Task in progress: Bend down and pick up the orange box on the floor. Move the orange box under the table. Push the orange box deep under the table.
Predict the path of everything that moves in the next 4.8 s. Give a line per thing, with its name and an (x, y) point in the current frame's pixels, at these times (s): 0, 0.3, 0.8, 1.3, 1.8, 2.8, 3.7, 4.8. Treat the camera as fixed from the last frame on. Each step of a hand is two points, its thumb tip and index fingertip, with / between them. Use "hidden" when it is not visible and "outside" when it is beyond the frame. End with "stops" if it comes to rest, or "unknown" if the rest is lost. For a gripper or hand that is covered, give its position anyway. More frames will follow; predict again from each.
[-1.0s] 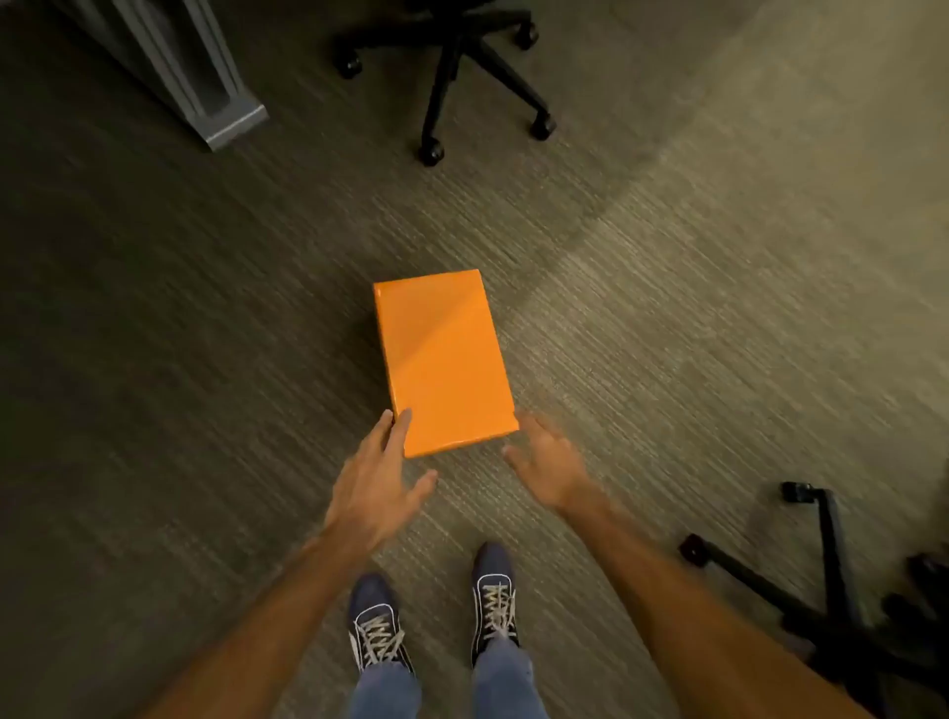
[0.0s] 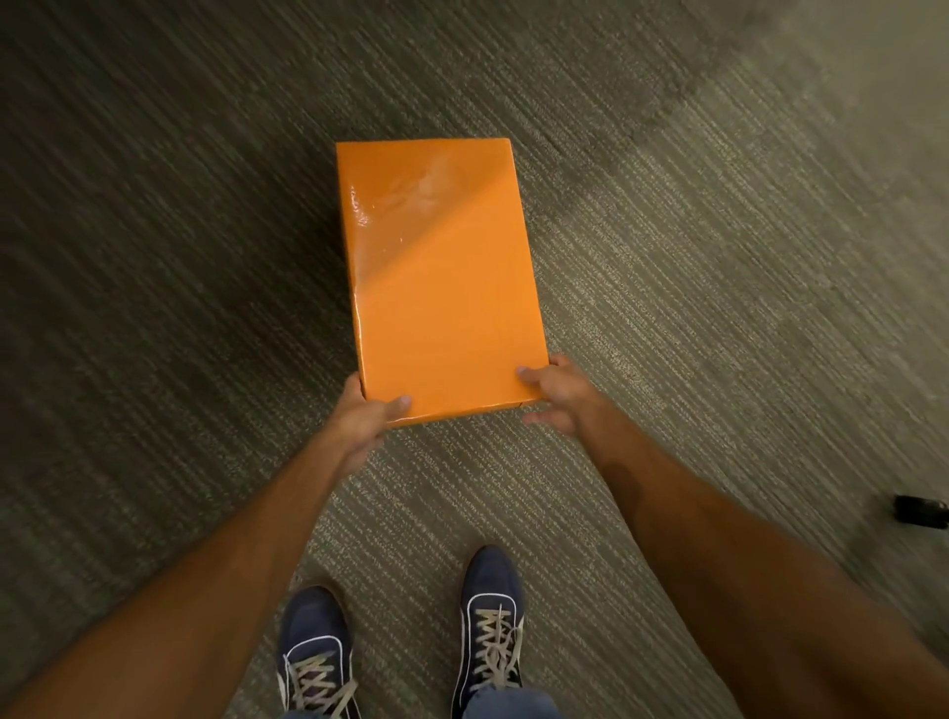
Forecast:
orange box: (442, 276) (427, 274) (300, 281) outside hidden hidden outside outside
left hand: (412, 402)/(381, 373) (389, 404)/(358, 372) (272, 465)/(232, 423) outside outside outside outside outside
right hand: (517, 374)/(533, 363) (516, 376)/(528, 361) (444, 396)/(467, 371) (62, 542)/(136, 462) outside outside outside outside

